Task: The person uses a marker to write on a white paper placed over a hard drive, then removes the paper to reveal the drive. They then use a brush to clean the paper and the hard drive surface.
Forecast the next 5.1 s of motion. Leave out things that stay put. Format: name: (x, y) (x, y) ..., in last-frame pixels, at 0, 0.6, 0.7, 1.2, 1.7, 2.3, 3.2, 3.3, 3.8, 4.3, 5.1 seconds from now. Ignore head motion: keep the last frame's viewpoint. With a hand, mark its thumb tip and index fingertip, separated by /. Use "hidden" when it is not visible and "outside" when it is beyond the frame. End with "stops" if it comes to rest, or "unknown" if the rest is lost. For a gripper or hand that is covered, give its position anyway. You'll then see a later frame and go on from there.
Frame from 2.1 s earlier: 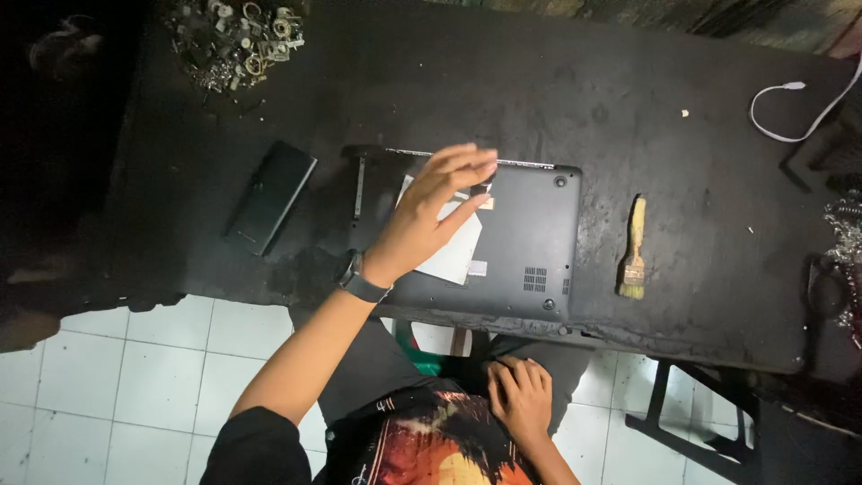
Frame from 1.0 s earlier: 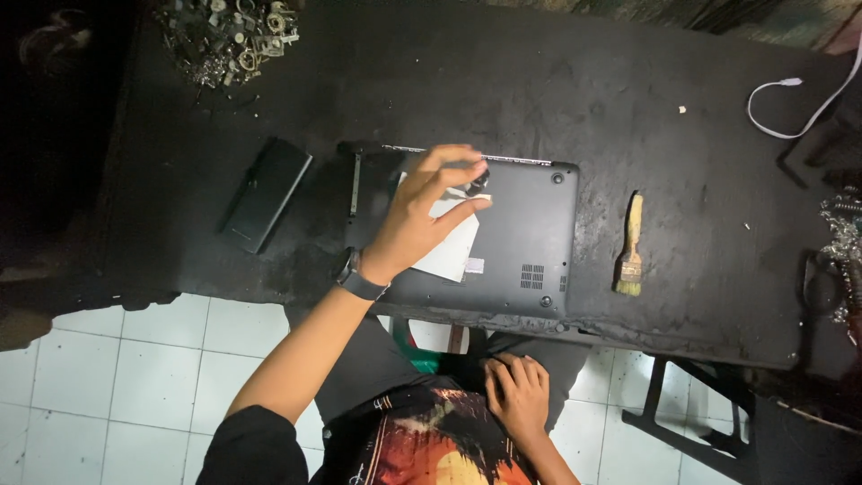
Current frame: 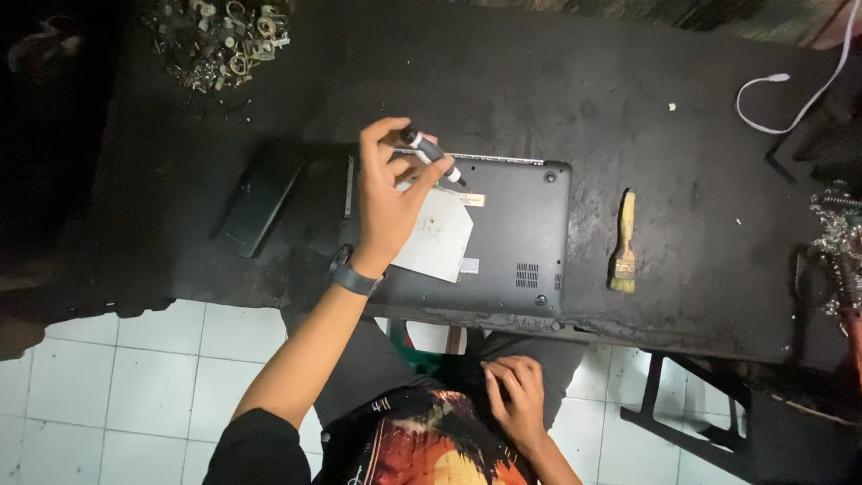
black and white screwdriver: (432, 155) (416, 205) (416, 206) (397, 223) (400, 222) (354, 224) (326, 227) (336, 233) (350, 243) stops
flat silver optical drive: (431, 233) (431, 233) (431, 233) (431, 233) (431, 233) (431, 233) (427, 220) stops
left hand: (447, 166)/(407, 127) (416, 206)/(365, 188) (417, 206)/(369, 188) (405, 225)/(359, 210) (414, 227)/(367, 209) (352, 220)/(308, 205) (332, 228)/(287, 203) (344, 238)/(308, 209) (357, 248)/(328, 217) stops
right hand: (488, 372)/(486, 367) (478, 226)/(474, 217) (476, 224)/(472, 219) (465, 117)/(471, 118) (447, 105)/(457, 97) (468, 151)/(470, 152) (462, 242)/(470, 214) (455, 245)/(461, 215) stops

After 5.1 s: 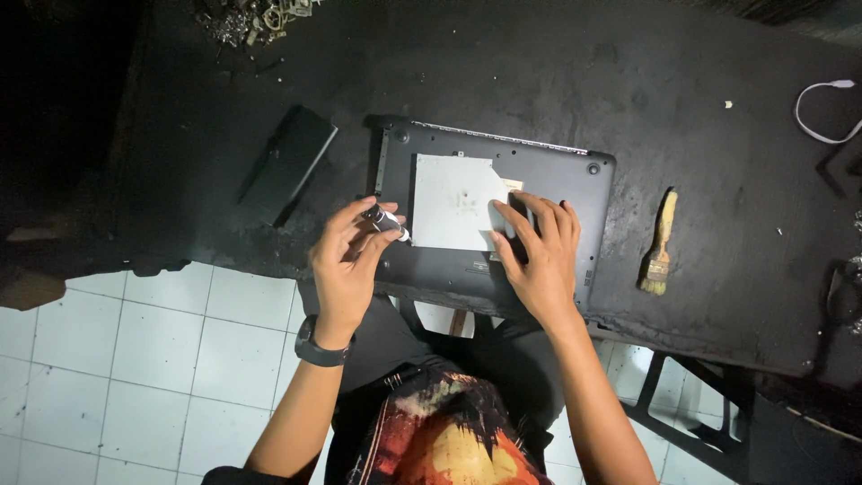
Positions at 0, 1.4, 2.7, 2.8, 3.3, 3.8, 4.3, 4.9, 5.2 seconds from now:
black and white screwdriver: (387, 222) (386, 224) (384, 227) (385, 226) (386, 225) (392, 228) (397, 240) (404, 245) (388, 237)
left hand: (396, 230)/(371, 197) (394, 231)/(371, 198) (393, 232)/(367, 199) (394, 232)/(369, 199) (396, 232)/(371, 199) (396, 235)/(378, 202) (419, 248)/(391, 227) (417, 253)/(422, 229) (409, 249)/(392, 227)

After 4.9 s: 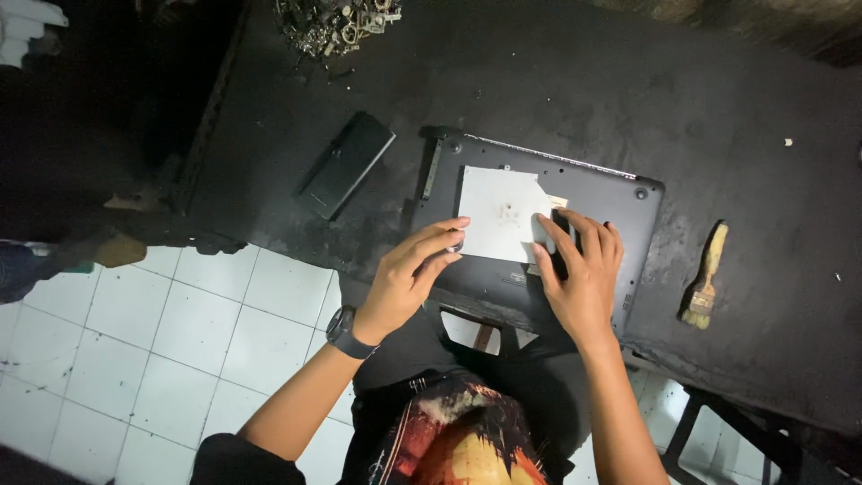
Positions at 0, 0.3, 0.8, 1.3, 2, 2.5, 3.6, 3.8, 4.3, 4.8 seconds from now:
black and white screwdriver: (451, 244) (436, 236) (508, 240) (555, 229) (604, 262) (590, 266) (572, 268) (580, 268) (575, 267) (570, 267)
flat silver optical drive: (504, 214) (504, 214) (499, 249) (493, 246) (510, 219) stops
left hand: (462, 253)/(470, 231) (454, 250)/(441, 226) (470, 224)/(476, 230) (491, 293)/(513, 236) (527, 266)/(527, 206) (529, 265)/(529, 204) (525, 271)/(523, 207) stops
right hand: (536, 245)/(540, 220) (536, 244)/(540, 219) (556, 231)/(555, 206) (548, 245)/(586, 204) (594, 271)/(654, 261) (564, 262)/(623, 254) (548, 272)/(594, 254) (558, 269)/(611, 259) (553, 266)/(600, 258) (551, 269)/(592, 257)

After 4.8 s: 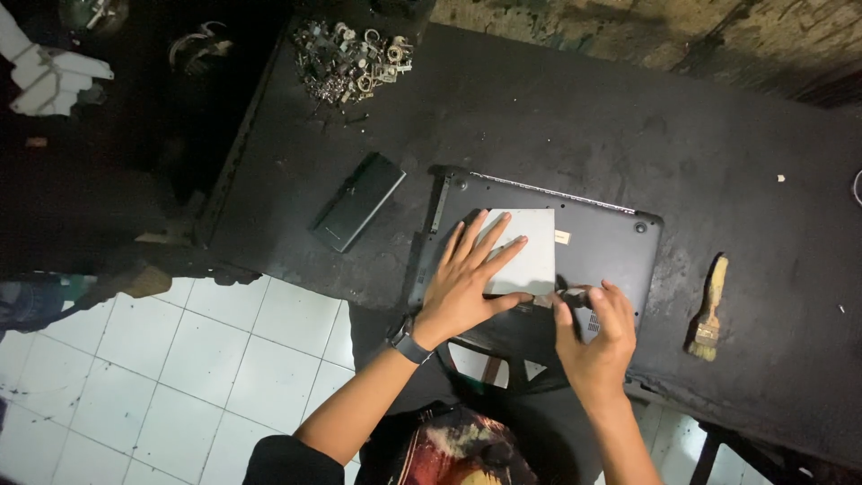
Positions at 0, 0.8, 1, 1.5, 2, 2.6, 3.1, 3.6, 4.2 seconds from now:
black and white screwdriver: (575, 299) (583, 299) (585, 297) (579, 303) (583, 299) (584, 297) (605, 296) (641, 308) (655, 299)
left hand: (530, 300)/(527, 239) (530, 297)/(527, 240) (531, 299)/(527, 240) (530, 299)/(528, 239) (533, 297)/(530, 239) (533, 297)/(529, 240) (534, 297)/(530, 240) (534, 304)/(533, 286) (559, 288)/(561, 288)
right hand: (557, 301)/(596, 289) (558, 300)/(616, 290) (558, 299)/(611, 286) (559, 307)/(596, 294) (568, 302)/(602, 289) (561, 298)/(606, 286) (579, 303)/(644, 289) (608, 311)/(700, 297) (622, 301)/(720, 294)

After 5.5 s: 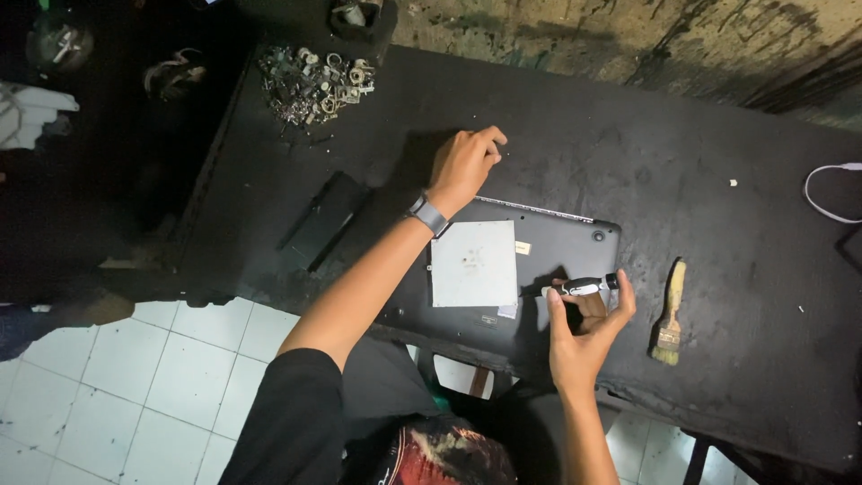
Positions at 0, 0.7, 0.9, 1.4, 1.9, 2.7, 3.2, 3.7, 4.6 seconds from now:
black and white screwdriver: (579, 287) (567, 276) (530, 285) (530, 285) (530, 285) (530, 285) (530, 285) (517, 292) (590, 317)
flat silver optical drive: (474, 264) (474, 263) (473, 266) (464, 262) (469, 260) (501, 275) (475, 270) (471, 266) (484, 311)
left hand: (496, 156)/(504, 144) (481, 281)/(470, 220) (480, 294)/(456, 221) (458, 273)/(435, 229) (456, 265)/(440, 253) (483, 280)/(475, 259) (444, 256)/(448, 252) (445, 282)/(438, 252) (495, 314)/(502, 297)
right hand: (557, 297)/(624, 274) (564, 294)/(634, 270) (558, 294)/(601, 269) (527, 293)/(535, 277) (529, 291)/(528, 279) (533, 298)/(533, 308) (574, 290)/(546, 302) (520, 305)/(531, 270) (562, 311)/(666, 321)

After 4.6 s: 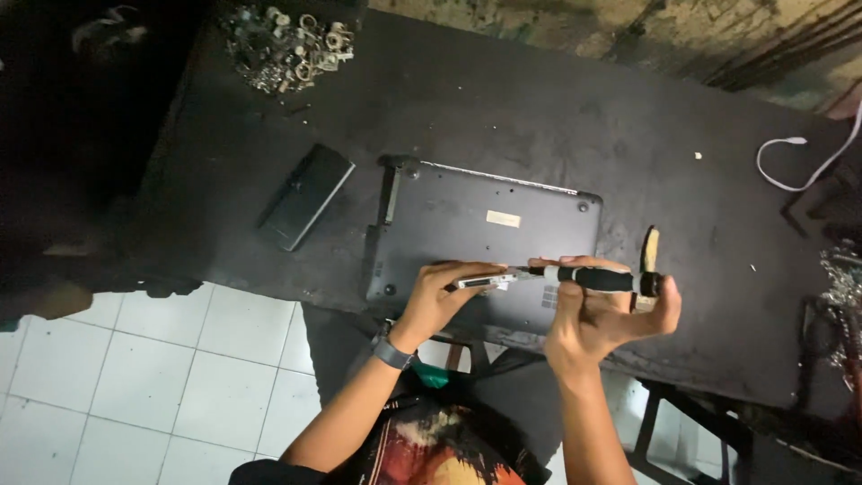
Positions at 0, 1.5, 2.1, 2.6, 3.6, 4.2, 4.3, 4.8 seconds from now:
black and white screwdriver: (594, 279) (543, 281) (551, 280) (546, 283) (557, 278) (560, 276) stops
right hand: (570, 274)/(676, 274) (529, 284)/(560, 278) (523, 280)/(583, 279) (510, 287)/(564, 279) (533, 280)/(585, 276) (522, 279)/(587, 281) (531, 279)/(585, 276) (536, 277)/(599, 274)

